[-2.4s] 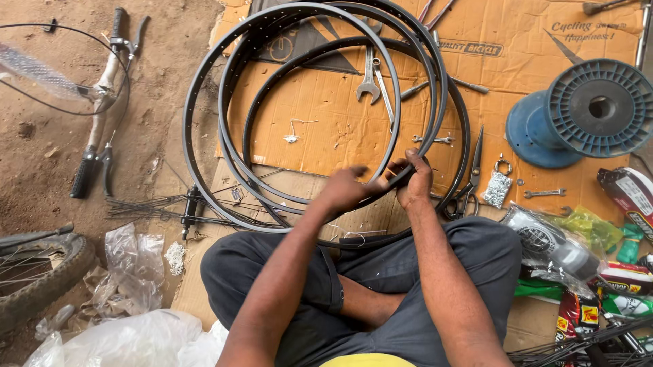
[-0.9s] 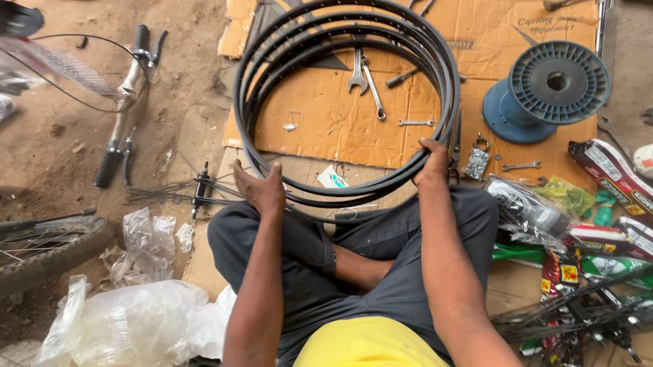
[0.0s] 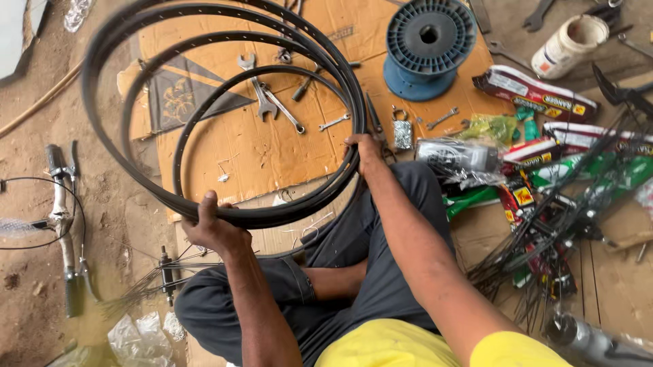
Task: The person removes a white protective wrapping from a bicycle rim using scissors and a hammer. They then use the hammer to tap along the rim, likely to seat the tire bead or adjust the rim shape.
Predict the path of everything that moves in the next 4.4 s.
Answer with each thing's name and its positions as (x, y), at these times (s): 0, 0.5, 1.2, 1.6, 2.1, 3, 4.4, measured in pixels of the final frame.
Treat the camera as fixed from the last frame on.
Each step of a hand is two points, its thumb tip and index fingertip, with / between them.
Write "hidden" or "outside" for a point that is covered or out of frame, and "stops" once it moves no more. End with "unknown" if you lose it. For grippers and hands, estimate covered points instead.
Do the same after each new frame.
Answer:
bunch of black bicycle rims: (227, 110) (358, 44) outside outside outside hidden hidden
single black bicycle rim: (267, 163) (267, 163) (267, 163) (267, 163) (267, 163) (254, 146) (202, 144)
left hand: (210, 195)/(196, 198) (254, 172)/(237, 153) outside/(623, 170) (554, 221)/(552, 202) (321, 136)/(323, 131) (220, 195)/(214, 194) (128, 107)/(156, 100)
right hand: (348, 136)/(348, 140) (479, 123)/(482, 119) outside outside (630, 253)/(632, 252) (352, 120)/(366, 108) (271, 220)/(272, 207)

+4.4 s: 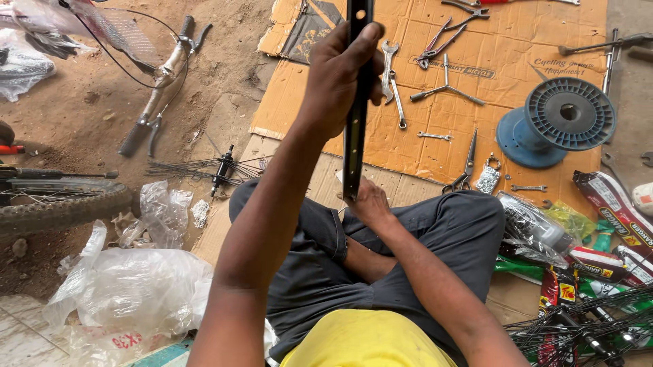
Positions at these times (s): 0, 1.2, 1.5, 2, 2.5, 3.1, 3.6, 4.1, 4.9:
single black bicycle rim: (355, 97) (358, 21) (359, 10) (364, 18) (386, 27) (311, 100) (320, 78) (315, 72) (381, 71)
piece of white string: (359, 186) (359, 186) (359, 186) (361, 178) (358, 184) (342, 204) (344, 198) (346, 203) (366, 201)
left hand: (369, 31)/(381, 39) (373, 9)/(379, 27) (376, 18)/(380, 37) (375, 37)/(384, 50) (388, 39)/(392, 54) (283, 17)/(300, 45) (332, 123)/(315, 117) (296, 76)/(280, 79) (296, 94)/(296, 94)
right hand: (341, 196)/(348, 185) (418, 88)/(406, 88) (372, 157)/(369, 163) (352, 182)/(359, 173) (353, 184)/(359, 179) (352, 201)/(357, 191) (350, 206)/(354, 197) (352, 205)/(355, 198) (392, 176)/(394, 172)

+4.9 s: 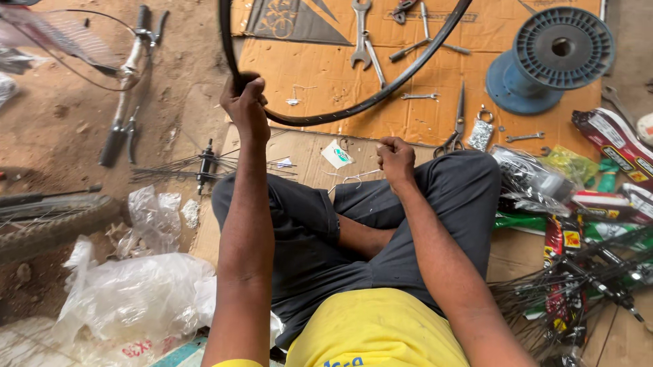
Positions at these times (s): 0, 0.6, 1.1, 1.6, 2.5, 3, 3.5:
single black bicycle rim: (342, 36) (363, 37) (357, 30) (420, 7) outside outside outside
piece of white string: (353, 177) (362, 188) stops
left hand: (256, 77)/(256, 76) (262, 93)/(268, 98) (267, 90)/(273, 97) (349, 36)/outside outside outside outside
right hand: (378, 147)/(379, 142) (342, 144)/(347, 121) (337, 152)/(331, 113) (368, 149)/(369, 137) outside (639, 14)/outside (627, 15)/(648, 2)

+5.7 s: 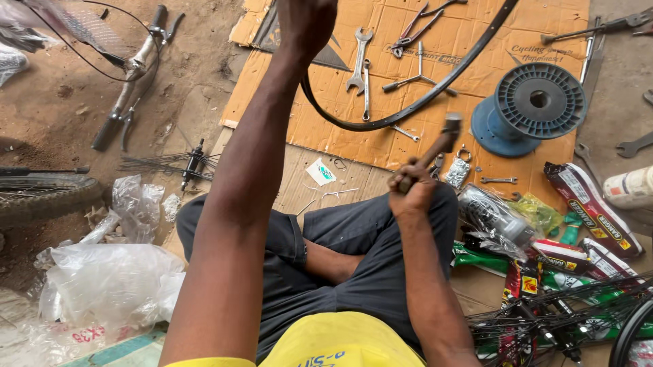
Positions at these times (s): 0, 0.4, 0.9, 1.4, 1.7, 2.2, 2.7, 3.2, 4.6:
single black bicycle rim: (403, 36) (355, 54) (347, 47) (309, 43) (315, 48) (334, 66) (342, 61) (313, 48) (326, 32)
wooden-handled hammer: (428, 155) (364, 172) (358, 163) (358, 163) (358, 163) (358, 163) (358, 163) (372, 164) (307, 128)
left hand: outside/(323, 4) (217, 56)/(213, 71) (192, 71)/(209, 90) (195, 50)/(209, 72) (192, 59)/(206, 81) (211, 71)/(224, 88) (212, 67)/(225, 83) (211, 49)/(221, 62) (213, 57)/(227, 69)
right hand: (412, 168)/(415, 162) (348, 192)/(351, 201) (336, 150)/(338, 124) (271, 152)/(273, 115) (339, 153)/(344, 130) (333, 155)/(338, 145) (330, 166)/(334, 159) (367, 170)/(379, 170) (308, 148)/(322, 115)

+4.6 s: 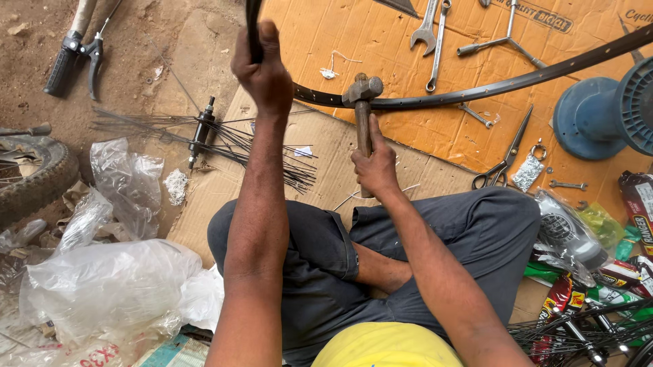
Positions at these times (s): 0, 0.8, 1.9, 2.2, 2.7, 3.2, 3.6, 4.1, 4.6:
single black bicycle rim: (439, 20) (437, 19) (377, 24) (388, 28) (404, 15) (433, 26) (417, 24) (442, 15) outside
wooden-handled hammer: (363, 127) (368, 127) (395, 156) (396, 150) (352, 136) (342, 175) (391, 156) (397, 161) (357, 135)
left hand: (266, 29)/(278, 44) (256, 35)/(267, 40) (231, 43)/(244, 59) (223, 35)/(234, 52) (222, 46)/(243, 67) (242, 67)/(248, 68) (233, 51)/(247, 67) (254, 47)/(258, 48) (239, 39)/(256, 50)
right hand: (360, 151)/(381, 111) (357, 153)/(375, 118) (376, 175)/(402, 142) (380, 170)/(405, 136) (348, 153)/(363, 113) (350, 153)/(364, 121) (377, 166)/(398, 130) (378, 167)/(400, 133) (354, 133)/(365, 97)

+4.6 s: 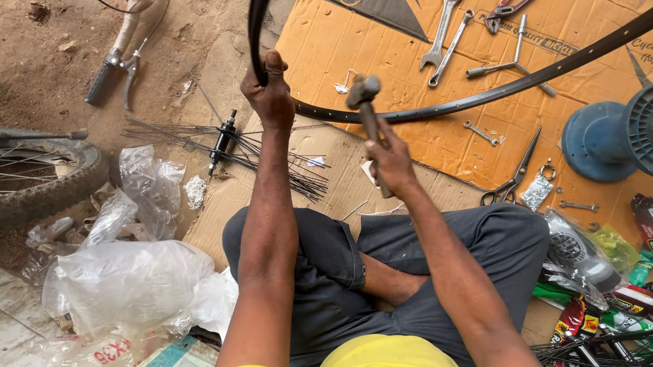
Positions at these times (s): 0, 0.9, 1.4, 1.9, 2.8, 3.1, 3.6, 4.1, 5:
single black bicycle rim: (444, 25) (440, 51) (485, 48) (547, 44) (557, 20) (550, 19) (532, 31) (526, 62) (425, 48)
wooden-handled hammer: (371, 127) (382, 191) (380, 283) (380, 292) (380, 292) (380, 292) (380, 292) (380, 292) (354, 206)
right hand: (368, 146)/(380, 115) (376, 185)/(390, 151) (362, 248)/(352, 214) (420, 173)/(426, 162) outside outside outside unknown

